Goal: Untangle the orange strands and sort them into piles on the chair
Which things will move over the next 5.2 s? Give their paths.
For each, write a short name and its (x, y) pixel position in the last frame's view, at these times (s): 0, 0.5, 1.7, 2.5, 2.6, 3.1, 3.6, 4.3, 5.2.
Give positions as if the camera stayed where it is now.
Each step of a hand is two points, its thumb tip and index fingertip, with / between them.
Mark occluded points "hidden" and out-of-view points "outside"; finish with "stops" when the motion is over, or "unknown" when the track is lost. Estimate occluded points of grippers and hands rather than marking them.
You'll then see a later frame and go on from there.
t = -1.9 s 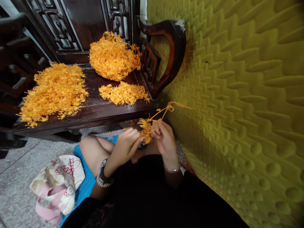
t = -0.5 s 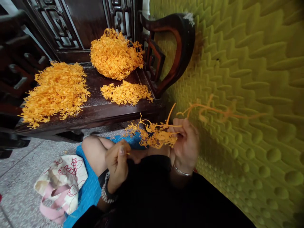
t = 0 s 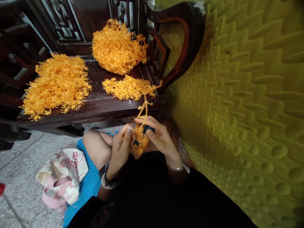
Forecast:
tangled orange strand: (140, 136) (154, 164) (158, 155) (149, 146) (147, 147) (149, 137) (162, 152) (145, 138) (135, 140)
small bunch of orange sprigs: hidden (42, 145) hidden (108, 136) (112, 135) (120, 135) (126, 135) (125, 135) hidden
left hand: (131, 130)/(133, 140) (16, 139)/(52, 149) (151, 131)/(144, 135) (99, 128)/(113, 137) (106, 127)/(115, 125) (154, 144)/(147, 147) (124, 130)/(126, 145) (132, 132)/(128, 131) (112, 124)/(119, 132)
right hand: (147, 132)/(136, 124) (146, 150)/(157, 162) (143, 141)/(145, 151) (159, 129)/(156, 139) (155, 125)/(153, 134) (151, 126)/(148, 133) (160, 118)/(158, 131) (145, 125)/(142, 131) (165, 119)/(162, 126)

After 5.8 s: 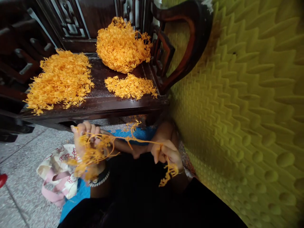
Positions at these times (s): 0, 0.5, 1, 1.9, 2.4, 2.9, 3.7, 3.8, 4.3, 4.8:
tangled orange strand: (107, 146) (79, 161) (154, 143) (153, 127) (143, 125) (172, 108) (167, 124) (167, 121) (172, 124) (174, 120)
small bunch of orange sprigs: hidden hidden (75, 149) (127, 174) (137, 166) (146, 158) (164, 171) (158, 157) hidden hidden
right hand: (161, 144)/(154, 161) (155, 163)/(159, 168) (153, 138)/(143, 143) (169, 116)/(162, 131) (139, 119)/(144, 132) (180, 89)/(165, 110) (194, 95)/(171, 85) (197, 92)/(174, 86) (173, 114)/(164, 113) (176, 108)/(167, 109)

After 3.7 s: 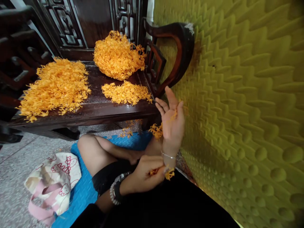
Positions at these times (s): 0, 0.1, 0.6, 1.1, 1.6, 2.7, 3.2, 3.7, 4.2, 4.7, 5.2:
tangled orange strand: (161, 127) (162, 124) (166, 127) (167, 123) (164, 125) (176, 141) (168, 137) (161, 133) (171, 143) (142, 147) (134, 143)
small bunch of orange sprigs: (161, 172) (154, 160) hidden hidden hidden hidden hidden hidden hidden hidden hidden
left hand: (166, 164)/(155, 173) (156, 154)/(151, 166) (133, 81)/(131, 81) (135, 84)/(134, 85) (140, 87)/(132, 69) (143, 144)/(144, 147) (110, 96)/(110, 93) (113, 104)/(109, 100) (165, 157)/(163, 143) unknown
right hand: (184, 101)/(163, 92) (186, 98)/(166, 93) (166, 118)/(159, 118) (169, 112)/(161, 113) (170, 111)/(160, 108) (193, 126)/(176, 126) (173, 129)/(159, 133) (170, 125)/(160, 124) (189, 125)/(178, 126) (153, 149)/(143, 134) (137, 142)/(138, 141)

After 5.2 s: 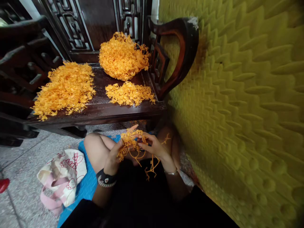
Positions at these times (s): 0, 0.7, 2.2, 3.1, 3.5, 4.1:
tangled orange strand: (134, 144) (147, 139) (146, 144) (133, 146) (135, 157) (141, 143)
left hand: (127, 137)/(133, 129) (126, 135)/(123, 126) (131, 140)/(122, 129) (123, 136)/(125, 138) unknown
right hand: (138, 143)/(139, 142) (161, 131)/(157, 124) (152, 143)/(149, 149) (133, 148)/(135, 159) (138, 157)/(141, 172) (141, 146)/(148, 156)

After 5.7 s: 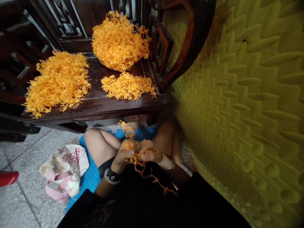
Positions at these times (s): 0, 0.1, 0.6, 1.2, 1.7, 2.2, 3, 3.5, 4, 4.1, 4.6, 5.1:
tangled orange strand: (138, 158) (136, 158) (137, 153) (158, 143) (154, 148) (153, 142) (152, 134) (152, 154) (151, 151) (150, 150) (148, 149) (141, 138)
small bunch of orange sprigs: hidden (128, 145) (130, 142) (122, 105) (127, 87) (130, 73) (130, 73) hidden hidden hidden hidden hidden
small orange tuft: hidden hidden hidden hidden hidden hidden hidden (128, 129) (104, 97) (107, 97) (109, 100) (109, 100)
right hand: (140, 157)/(148, 159) (142, 156)/(148, 159) (149, 145)/(152, 151) (171, 125)/(167, 136) (158, 131)/(157, 137) (161, 126)/(158, 131) (154, 130)/(153, 140) (168, 131)/(166, 143) (173, 129)/(170, 143) (172, 129)/(169, 143) (167, 128)/(166, 141) (168, 123)/(160, 110)

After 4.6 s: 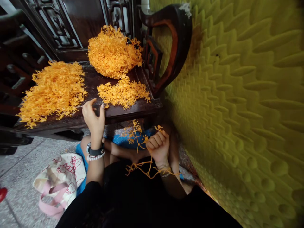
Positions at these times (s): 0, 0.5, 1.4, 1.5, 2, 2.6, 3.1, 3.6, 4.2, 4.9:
tangled orange strand: (145, 152) (138, 142) (143, 136) (141, 136) (139, 137) (138, 135) (140, 134) (138, 147) (139, 149) (135, 139)
left hand: (104, 107)/(99, 102) (149, 144)/(150, 137) (113, 130)/(116, 128) (125, 136)/(124, 129) (134, 140)/(136, 141) (140, 138)/(130, 143) (143, 138)/(142, 138) unknown
right hand: (162, 130)/(162, 143) (162, 126)/(154, 114) (151, 126)/(152, 127) (147, 127)/(148, 128) (142, 129)/(141, 132) (147, 127)/(143, 127) (144, 128)/(138, 126) (133, 138)/(133, 144) (145, 129)/(147, 141) (143, 127)/(144, 132)

